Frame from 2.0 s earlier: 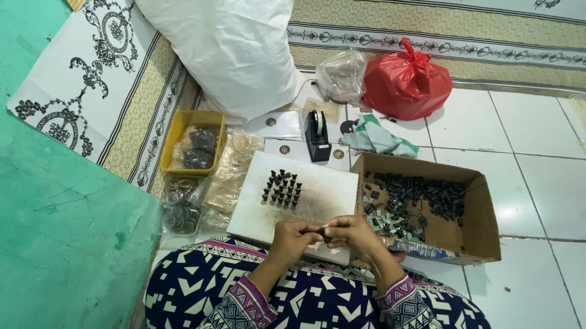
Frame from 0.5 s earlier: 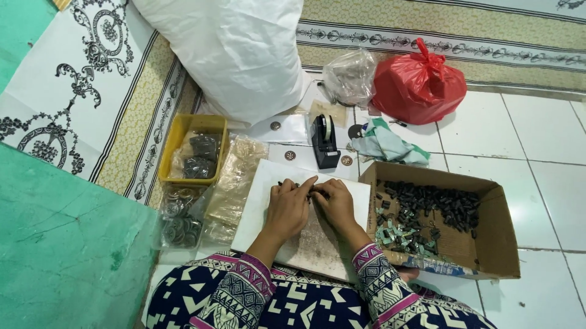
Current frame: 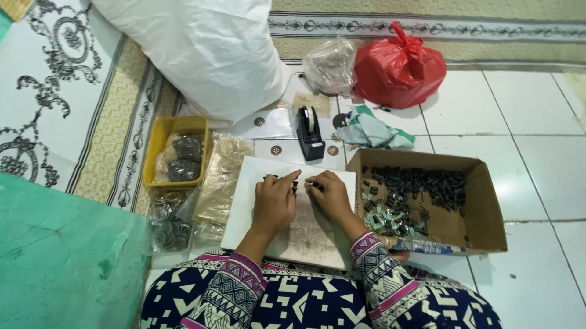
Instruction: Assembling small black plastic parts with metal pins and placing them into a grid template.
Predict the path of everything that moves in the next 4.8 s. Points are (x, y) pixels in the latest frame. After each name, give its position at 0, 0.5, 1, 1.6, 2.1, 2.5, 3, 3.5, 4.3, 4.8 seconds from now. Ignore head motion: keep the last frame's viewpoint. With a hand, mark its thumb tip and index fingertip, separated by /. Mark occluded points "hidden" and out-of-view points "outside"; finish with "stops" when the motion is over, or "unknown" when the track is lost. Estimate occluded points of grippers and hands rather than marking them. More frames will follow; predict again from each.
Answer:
small black plastic part: hidden hidden hidden (392, 205) (312, 233) (308, 232) (313, 231) (315, 238) (304, 222) (300, 217)
left hand: (289, 192)/(301, 173) (359, 208)/(367, 197) (419, 218)/(425, 209) (395, 212)/(404, 209) (320, 244)/(318, 240) (318, 245)/(314, 237) (318, 242)/(316, 234) (317, 249)/(319, 241) (300, 238)/(300, 220) (291, 232)/(298, 225)
right hand: (310, 189)/(307, 181) (439, 212)/(438, 205) (426, 215)/(426, 217) (398, 218)/(402, 191) (322, 242)/(323, 237) (329, 229)/(329, 226) (325, 234)/(323, 234) (322, 244)/(323, 242) (308, 228)/(308, 223) (301, 221)/(302, 215)

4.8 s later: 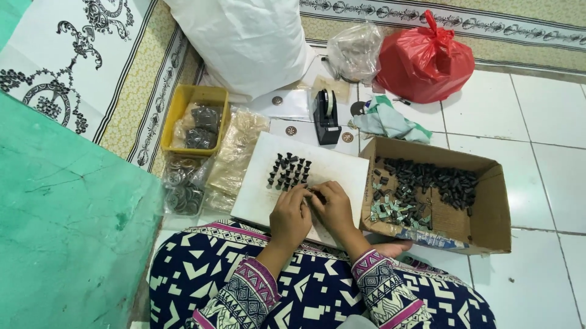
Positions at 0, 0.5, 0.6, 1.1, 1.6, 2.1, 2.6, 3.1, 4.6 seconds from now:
small black plastic part: hidden hidden hidden hidden hidden hidden (377, 199) (320, 216) (323, 222)
left hand: (302, 202)/(309, 196) (304, 202)/(312, 196) (304, 201)/(312, 195) (341, 197)/(351, 195) (420, 208)/(424, 202) (421, 207)/(429, 198) (382, 203)/(392, 195) (325, 221)/(322, 216) (325, 228)/(327, 221)
right hand: (312, 194)/(313, 189) (312, 195)/(313, 188) (312, 195)/(313, 188) (351, 207)/(351, 195) (435, 215)/(438, 212) (428, 207)/(432, 211) (388, 207)/(388, 199) (329, 220)/(329, 217) (336, 224)/(333, 221)

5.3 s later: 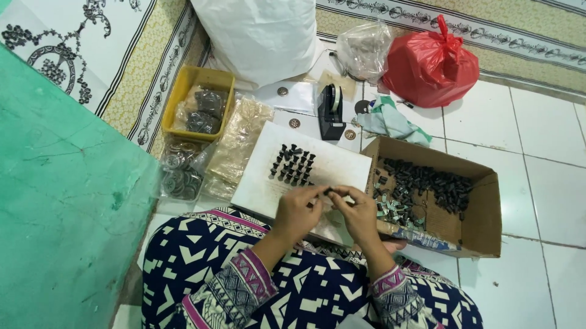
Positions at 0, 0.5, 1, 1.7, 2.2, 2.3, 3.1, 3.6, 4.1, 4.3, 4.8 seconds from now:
small black plastic part: hidden hidden hidden hidden hidden hidden (409, 208) (398, 198) (339, 210) (336, 209) (335, 212)
left hand: (317, 197)/(325, 186) (313, 190)/(330, 168) (318, 189)/(334, 174) (416, 216)/(420, 211) (421, 211)/(423, 202) (426, 216)/(424, 205) (421, 213)/(423, 206) (413, 203)/(418, 198) (352, 226)/(346, 212) (346, 223)/(340, 210) (341, 222)/(338, 211)
right hand: (332, 194)/(334, 188) (323, 183)/(323, 179) (325, 188)/(328, 180) (440, 218)/(442, 212) (440, 206)/(438, 204) (446, 206)/(443, 206) (420, 211)/(421, 213) (419, 202)/(416, 200) (372, 209)/(369, 207) (353, 213)/(352, 211) (348, 213)/(350, 214)

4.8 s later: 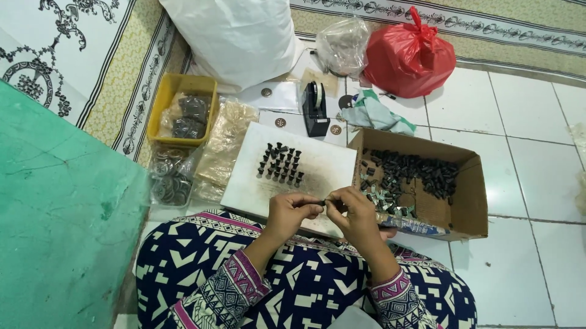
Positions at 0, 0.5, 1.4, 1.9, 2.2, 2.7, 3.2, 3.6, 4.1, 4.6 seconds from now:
small black plastic part: (319, 203) (319, 202) (314, 172) (308, 174) stops
left hand: (321, 210)/(318, 200) (318, 208)/(318, 199) (294, 174)/(311, 167) (296, 181)/(312, 160) (295, 179)/(309, 161) (375, 193)/(384, 181) (408, 193)/(412, 186) (411, 188)/(418, 182) (403, 186)/(408, 183) (415, 179)/(410, 172)
right hand: (326, 200)/(328, 201) (326, 204)/(324, 201) (318, 174)/(319, 168) (311, 176)/(312, 171) (317, 178)/(316, 171) (408, 189)/(406, 180) (431, 200)/(431, 194) (424, 191)/(425, 194) (427, 192)/(427, 190) (432, 181)/(434, 178)

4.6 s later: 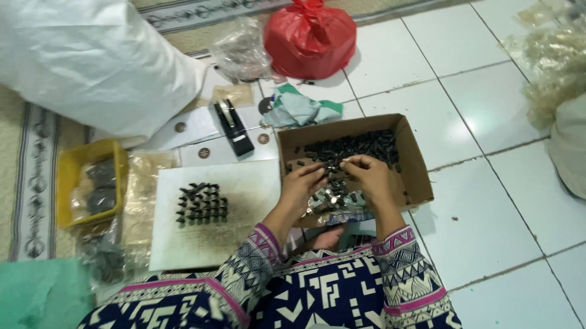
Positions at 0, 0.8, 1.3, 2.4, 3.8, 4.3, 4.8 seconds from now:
small black plastic part: (326, 168) (249, 223) (249, 226) (251, 226) (230, 192) (225, 197) (223, 197)
left hand: (322, 171)/(320, 164) (224, 232)/(233, 227) (227, 236)/(229, 231) (236, 240)/(234, 232) (192, 209)/(201, 195) (202, 208)/(210, 197) (309, 190)/(312, 185)
right hand: (343, 166)/(345, 161) (234, 238)/(236, 234) (234, 240)/(233, 239) (244, 239)/(243, 236) (222, 200)/(221, 193) (240, 199)/(234, 189) (367, 177)/(365, 170)

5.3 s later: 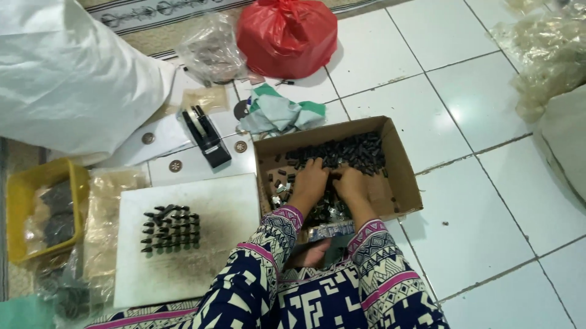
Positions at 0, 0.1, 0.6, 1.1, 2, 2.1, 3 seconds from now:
small black plastic part: hidden hidden (325, 170) (276, 215) (188, 271) (188, 273) (203, 271)
small metal pin clip: hidden hidden (333, 166) (279, 216) (225, 241) (209, 257) (207, 270)
left hand: (319, 174)/(323, 173) (321, 173)/(322, 172) (325, 172)/(326, 169) (275, 224)/(273, 211) (188, 274)/(188, 265) (188, 275)/(188, 265) (202, 273)/(199, 268)
right hand: (335, 181)/(333, 174) (334, 178)/(333, 172) (336, 172)/(337, 166) (281, 220)/(279, 213) (229, 245)/(233, 238) (212, 259)/(215, 253) (212, 270)/(211, 266)

